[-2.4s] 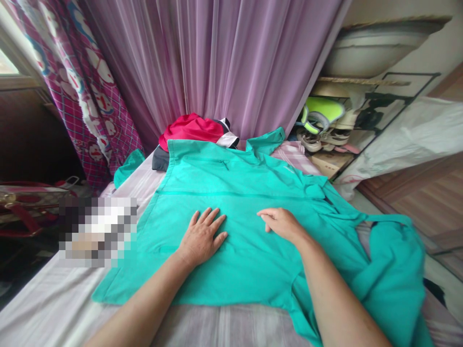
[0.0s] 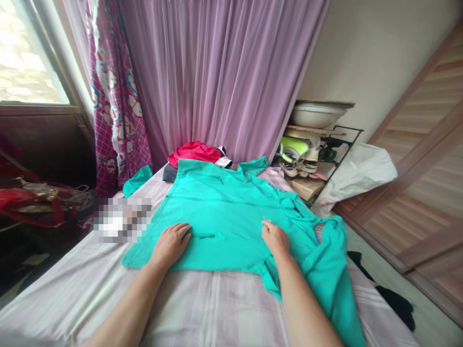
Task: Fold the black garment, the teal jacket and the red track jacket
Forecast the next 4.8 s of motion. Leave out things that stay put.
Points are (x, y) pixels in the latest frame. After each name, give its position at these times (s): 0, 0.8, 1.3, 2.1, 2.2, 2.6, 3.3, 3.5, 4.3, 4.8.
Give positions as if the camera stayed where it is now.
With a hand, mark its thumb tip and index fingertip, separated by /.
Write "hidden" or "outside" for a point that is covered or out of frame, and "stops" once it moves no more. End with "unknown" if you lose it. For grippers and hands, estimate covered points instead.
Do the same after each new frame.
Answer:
right hand: (266, 226)/(261, 224) (262, 236)/(256, 231) (261, 236)/(256, 237) (272, 236)/(267, 238) (272, 236)/(267, 238) (272, 235)/(266, 232) (276, 236)/(270, 236) (277, 237)/(271, 237) (260, 233)/(256, 226) (257, 233)/(251, 238)

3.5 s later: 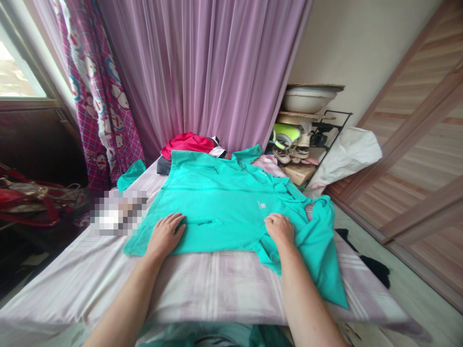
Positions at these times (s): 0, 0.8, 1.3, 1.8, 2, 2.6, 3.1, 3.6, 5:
left hand: (184, 225)/(185, 217) (184, 225)/(185, 217) (184, 225)/(185, 217) (185, 225)/(185, 217) (185, 225)/(185, 216) (184, 225)/(185, 216) (184, 225)/(185, 217) (185, 225)/(185, 217) (181, 226)/(175, 213)
right hand: (270, 219)/(264, 220) (254, 216)/(250, 210) (251, 217)/(246, 221) (254, 215)/(249, 217) (253, 216)/(249, 216) (261, 216)/(258, 217) (261, 218)/(260, 214) (254, 219)/(253, 213) (276, 208)/(280, 204)

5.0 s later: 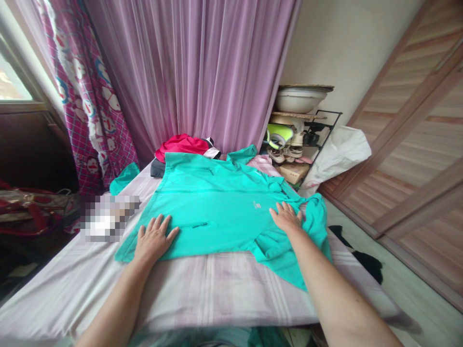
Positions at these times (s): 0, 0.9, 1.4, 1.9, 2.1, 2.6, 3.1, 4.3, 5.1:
teal jacket: (221, 202) (220, 202) (220, 202) (221, 202) (220, 199) (217, 187) (219, 193) (218, 198) (218, 200)
left hand: (175, 229)/(169, 216) (175, 229)/(169, 217) (176, 230)/(171, 217) (166, 260)/(179, 238) (162, 257)/(176, 238) (157, 198)/(155, 197) (151, 209)/(143, 205) (177, 210)/(178, 205) (169, 213)/(164, 213)
right hand: (270, 208)/(275, 203) (297, 206)/(307, 196) unknown

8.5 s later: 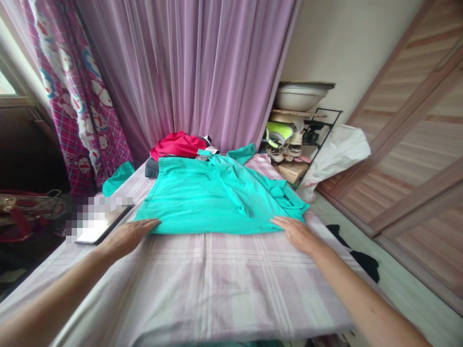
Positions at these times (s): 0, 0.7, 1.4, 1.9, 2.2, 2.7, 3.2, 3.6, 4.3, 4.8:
left hand: (142, 229)/(160, 222) (174, 205)/(179, 202) (234, 168)/(235, 173) (195, 167)/(196, 174) (165, 214)/(173, 213) (161, 232)/(170, 223) (151, 204)/(145, 209) (158, 198)/(154, 198) (142, 224)/(160, 216) (144, 218)/(153, 214)
right hand: (287, 232)/(269, 221) (271, 210)/(270, 204) (270, 211)/(270, 201) (283, 220)/(274, 217) (289, 227)/(278, 224) (285, 224)/(273, 217) (223, 227)/(214, 224) stops

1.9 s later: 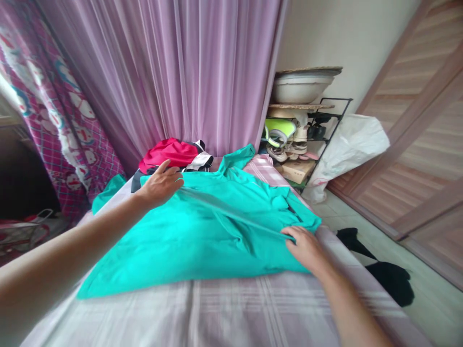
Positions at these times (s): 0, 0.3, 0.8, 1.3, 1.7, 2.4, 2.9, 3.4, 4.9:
left hand: (178, 185)/(181, 192) (143, 246)/(155, 242) (139, 270)/(152, 255) (130, 232)/(126, 236) (141, 223)/(139, 221) (119, 259)/(142, 245) (119, 253)/(133, 244) (135, 257)/(137, 255) (142, 246)/(135, 243)
right hand: (289, 239)/(278, 236) (297, 249)/(283, 244) (293, 247)/(277, 237) (215, 257)/(205, 252) stops

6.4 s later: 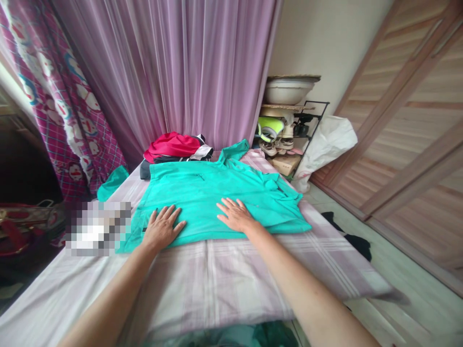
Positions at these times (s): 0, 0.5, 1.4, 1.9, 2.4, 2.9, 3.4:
left hand: (184, 222)/(180, 209) (184, 223)/(180, 210) (183, 223)/(182, 212) (184, 224)/(183, 212) (179, 221)/(179, 216) (175, 220)/(176, 219) (175, 221)/(177, 219)
right hand: (218, 216)/(218, 204) (267, 215)/(264, 206) (229, 207)/(227, 196) (216, 215)/(216, 204) (259, 212)/(255, 208) stops

